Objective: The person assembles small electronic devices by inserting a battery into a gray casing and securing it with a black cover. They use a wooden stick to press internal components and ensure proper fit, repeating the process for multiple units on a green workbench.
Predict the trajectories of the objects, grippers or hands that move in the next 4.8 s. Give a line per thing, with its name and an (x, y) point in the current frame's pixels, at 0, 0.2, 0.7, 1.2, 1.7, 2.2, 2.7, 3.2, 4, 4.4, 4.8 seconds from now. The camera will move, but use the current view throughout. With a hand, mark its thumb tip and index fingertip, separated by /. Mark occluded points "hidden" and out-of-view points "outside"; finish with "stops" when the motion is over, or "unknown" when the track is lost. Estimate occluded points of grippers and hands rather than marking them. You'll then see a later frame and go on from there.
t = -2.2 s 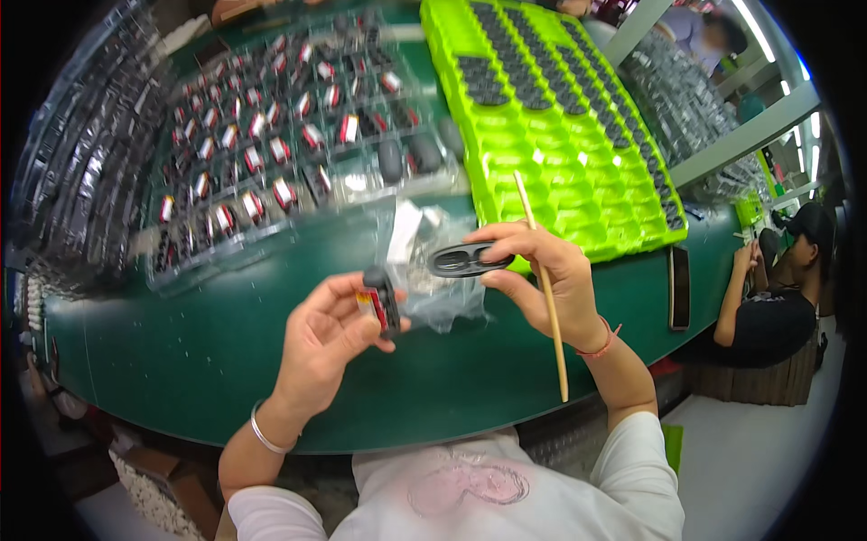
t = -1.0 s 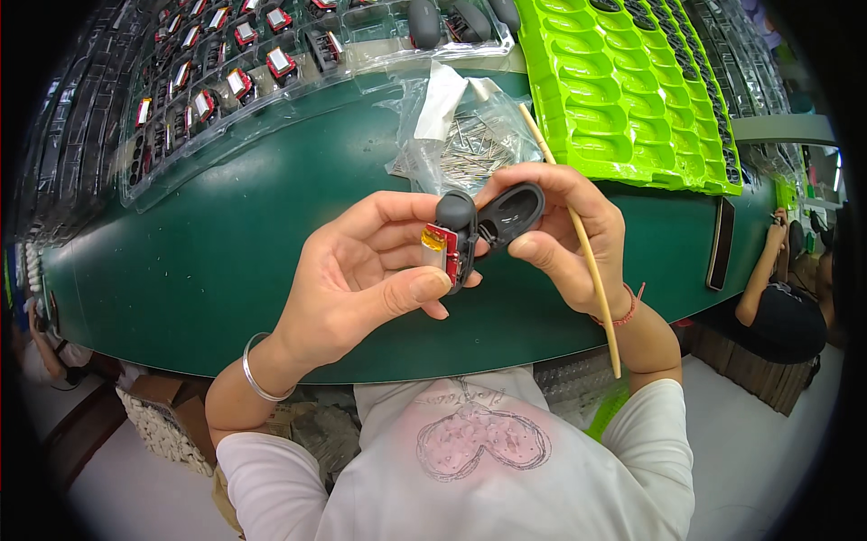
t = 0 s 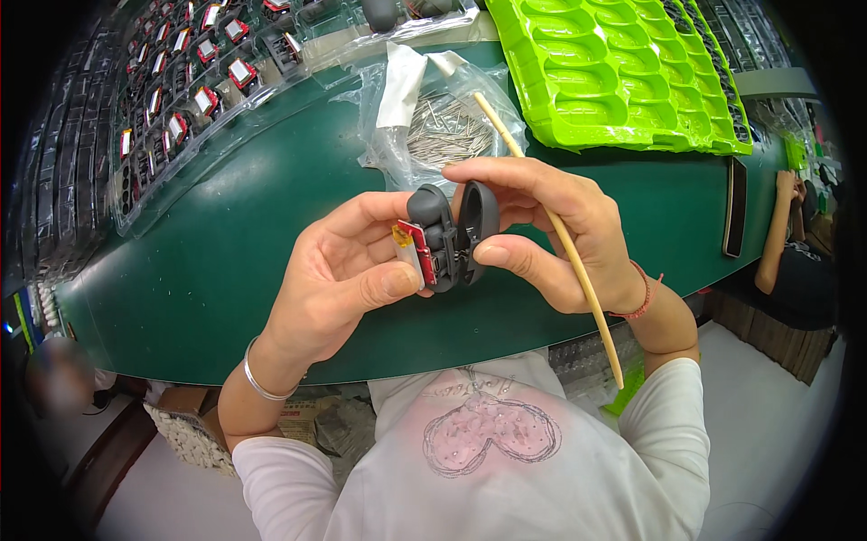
wooden stick: (566, 241) (563, 241) (559, 249) (550, 250) (554, 277) (477, 167) (503, 171) (493, 218) (531, 214) (528, 217) (520, 243)
earbud case body with red circuit board and battery: (427, 239) (423, 241) (429, 251) (431, 256) (450, 304) (363, 226) (364, 215) (365, 207) (401, 250) stops
dark gray oval case lid: (477, 230) (475, 230) (474, 238) (464, 235) (449, 278) (362, 197) (362, 187) (358, 179) (400, 218) stops
thin metal hinge pin: hidden hidden hidden hidden hidden hidden (433, 147) (425, 225) (437, 226) (437, 234) (434, 223)
left hand: (414, 270)/(428, 202) (415, 277)/(423, 201) (409, 288)/(423, 209) (424, 314)/(411, 241) (463, 345)/(458, 243) (394, 251)/(348, 178) (393, 243)/(349, 172) (398, 239)/(348, 173) (430, 275)/(384, 203) stops
right hand: (476, 250)/(458, 173) (475, 256)/(454, 171) (474, 268)/(451, 183) (467, 272)/(447, 192) (457, 280)/(464, 256) (451, 144)/(453, 127) (458, 153)/(458, 144) (440, 232)/(472, 215) (444, 241)/(468, 213) (443, 257)/(469, 224) (432, 248)/(463, 216)

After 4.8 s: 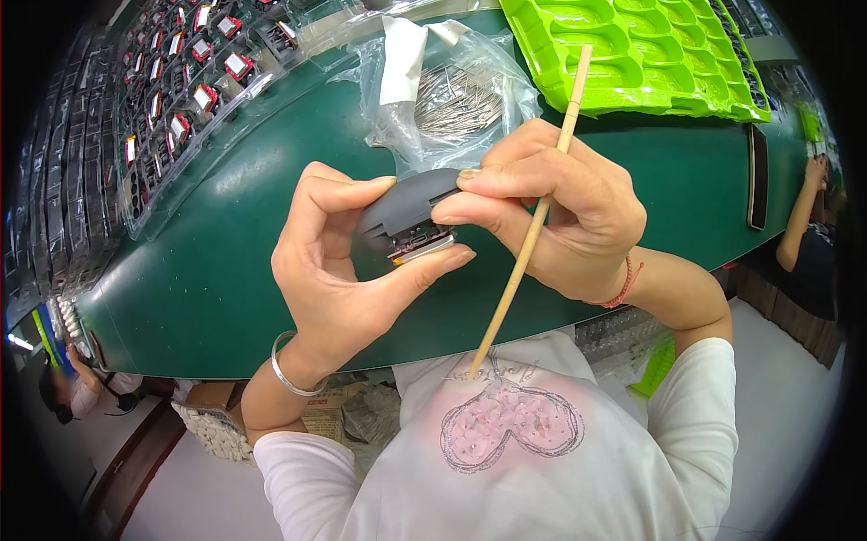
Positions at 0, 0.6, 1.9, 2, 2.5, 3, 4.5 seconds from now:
wooden stick: (540, 212) (569, 179) (559, 141) (558, 142) (560, 141) (562, 140) (553, 158)
earbud case body with red circuit board and battery: (417, 231) (393, 216) (421, 239) (423, 240) (425, 238) (426, 239) (441, 248)
dark gray oval case lid: (412, 199) (388, 183) (413, 205) (415, 205) (417, 204) (418, 205) (429, 211)
thin metal hinge pin: (446, 195) (429, 178) (459, 196) (461, 196) (463, 196) (463, 196) (464, 213)
left hand: (449, 256)/(395, 185) (434, 246)/(368, 178) (460, 271)/(391, 197) (459, 272)/(391, 198) (463, 277)/(400, 197) (463, 279)/(404, 198) (461, 264)/(396, 198)
right hand: (446, 222)/(476, 185) (528, 197)/(462, 89) (591, 105)/(524, 138) (591, 105)/(524, 138) (592, 108)/(528, 136) (592, 107)/(532, 136) (575, 130)/(528, 162)

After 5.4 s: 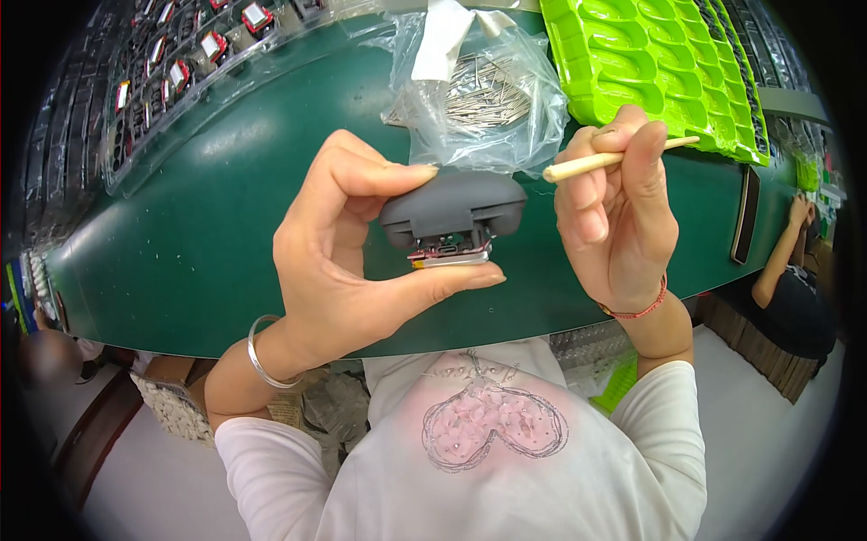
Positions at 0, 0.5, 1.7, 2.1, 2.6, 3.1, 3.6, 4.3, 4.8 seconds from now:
wooden stick: (619, 157) (606, 223) (555, 254) (553, 254) (550, 254) (577, 246) (574, 252) (568, 256) (561, 263)
earbud case body with red circuit board and battery: (451, 239) (436, 231) (455, 252) (456, 254) (460, 258) (484, 232) (484, 230) (486, 233) outside
dark gray oval case lid: (451, 202) (434, 194) (460, 217) (463, 223) (466, 230) (496, 198) (484, 198) (475, 210) outside
left hand: (478, 279)/(429, 180) (455, 254)/(404, 170) (448, 246)/(450, 205) (426, 239)/(445, 216) (434, 242)/(470, 230) (448, 246)/(460, 180) (437, 247)/(438, 186) (451, 242)/(459, 147) outside
right hand: (665, 129)/(607, 141) (534, 200)/(491, 185) (468, 266)/(443, 227) (466, 281)/(440, 216) (461, 289)/(446, 224) (479, 253)/(480, 200) (476, 241)/(487, 202) (478, 253)/(494, 203) (481, 238)/(480, 182)

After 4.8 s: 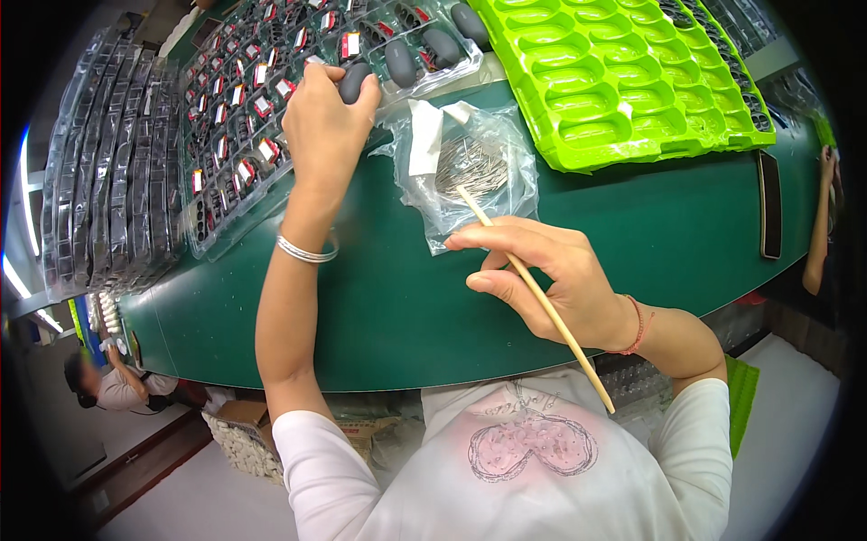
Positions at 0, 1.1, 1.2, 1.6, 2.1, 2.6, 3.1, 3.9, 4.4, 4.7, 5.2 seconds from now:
wooden stick: (540, 296) (540, 295) (542, 293) (523, 274) (513, 282) (511, 285) (521, 274) (528, 278) (592, 32) outside (598, 216)
earbud case body with red circuit board and battery: hidden (321, 116) (329, 119) (450, 262) (454, 278) (454, 282) (431, 283) (418, 292) (418, 239) (419, 235) (377, 230)
dark gray oval case lid: hidden hidden hidden hidden hidden hidden hidden hidden outside outside (480, 192)
left hand: (372, 80)/(335, 78) (323, 117)/(317, 113) (321, 129)/(319, 119) (425, 262)/(441, 210) (412, 259)/(449, 237) (425, 278)/(447, 236) (456, 322)/(423, 267) (451, 337)/(417, 268) (416, 261)/(417, 209) (420, 258)/(424, 202) (354, 247)/(385, 191)
right hand: (476, 285)/(465, 244) (485, 273)/(466, 247) (486, 274)/(469, 245) (467, 312)/(458, 215) (466, 323)/(446, 233) (465, 326)/(443, 236) (482, 270)/(458, 239) (475, 292)/(461, 247) (555, 1)/outside outside (520, 216)/(517, 186)

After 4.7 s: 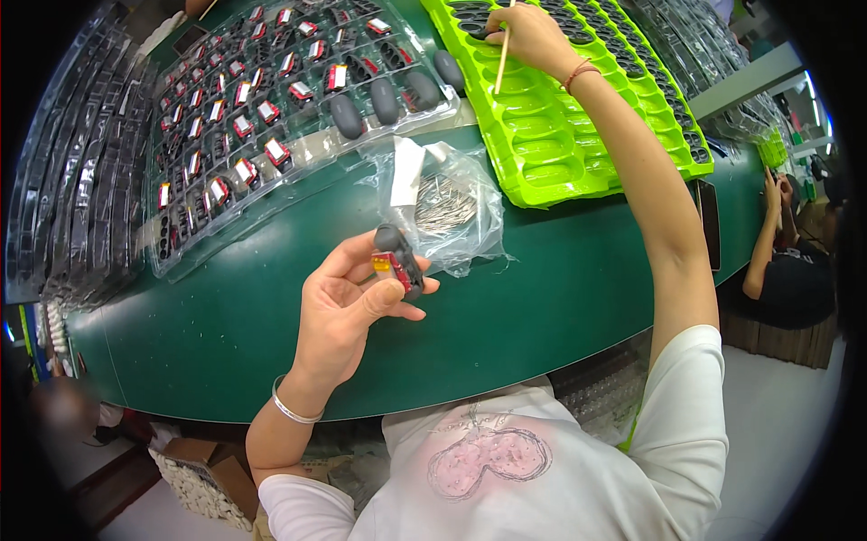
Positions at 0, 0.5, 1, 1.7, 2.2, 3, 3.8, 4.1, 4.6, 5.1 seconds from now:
wooden stick: (505, 46) (557, 240) (524, 265) (526, 260) (527, 270) (529, 284) (518, 282) (513, 285) (512, 312) (501, 293)
earbud case body with red circuit board and battery: (397, 262) (364, 256) (407, 275) (413, 287) (417, 282) (425, 301) (431, 301) (433, 308) (441, 344) (413, 305)
dark gray oval case lid: (478, 30) (458, 222) (452, 262) (456, 259) (459, 278) (464, 285) (455, 282) (446, 289) (442, 331) (413, 284)
left hand: (398, 283)/(397, 233) (345, 269)/(361, 222) (400, 288)/(409, 246) (413, 313)/(413, 255) (403, 298)/(415, 253) (417, 330)/(424, 271) (426, 341)/(412, 295) (430, 353)/(411, 308) (454, 372)/(441, 315) (427, 331)/(398, 269)
right hand: (496, 37)/(500, 31) (487, 244)/(488, 218) (462, 283)/(451, 236) (470, 287)/(453, 231) (472, 299)/(446, 230) (464, 311)/(443, 251) (462, 316)/(436, 257) (457, 321)/(431, 265) (449, 335)/(446, 303) (434, 307)/(428, 265)

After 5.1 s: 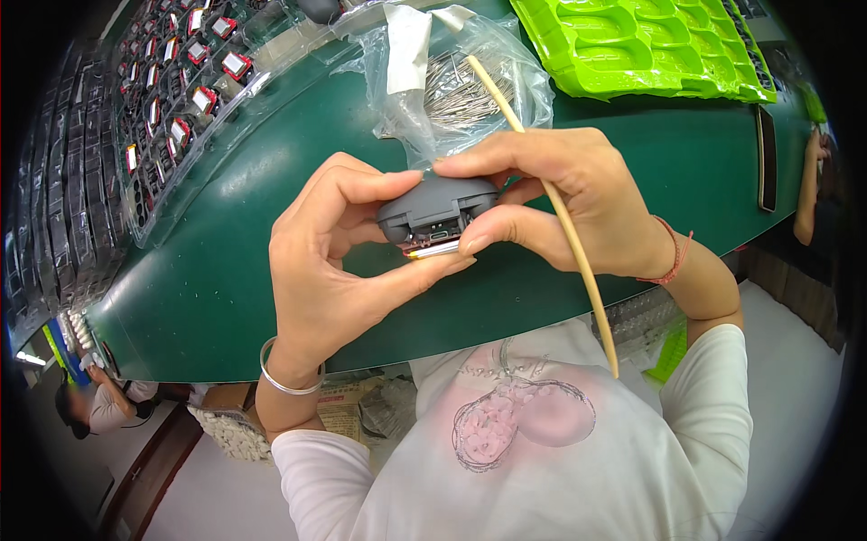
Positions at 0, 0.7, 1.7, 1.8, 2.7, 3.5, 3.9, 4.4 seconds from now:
wooden stick: (562, 211) (532, 132) (579, 139) (578, 139) (624, 179) (618, 187) (613, 186) (611, 189)
earbud case body with red circuit board and battery: (436, 227) (426, 207) (396, 178) (404, 181) (443, 237) (451, 238) stops
dark gray oval case lid: (435, 199) (423, 178) (380, 153) (392, 155) (435, 203) (441, 206) stops
thin metal hinge pin: hidden hidden (474, 93) (473, 93) (479, 199) (483, 197) (481, 203) (480, 205)
left hand: (457, 261)/(411, 178) (451, 237)/(404, 170) (427, 208)/(366, 148) (434, 212)/(375, 152) (468, 275)/(405, 195) (476, 277)/(413, 193) (481, 281)/(418, 196) (484, 281)/(420, 199)
right hand: (467, 231)/(454, 170) (473, 113)/(468, 97) (492, 103)/(490, 81) (492, 103)/(489, 83) (499, 250)/(518, 194) (501, 208)/(517, 175) (494, 223)/(512, 192) (491, 222)/(508, 196)

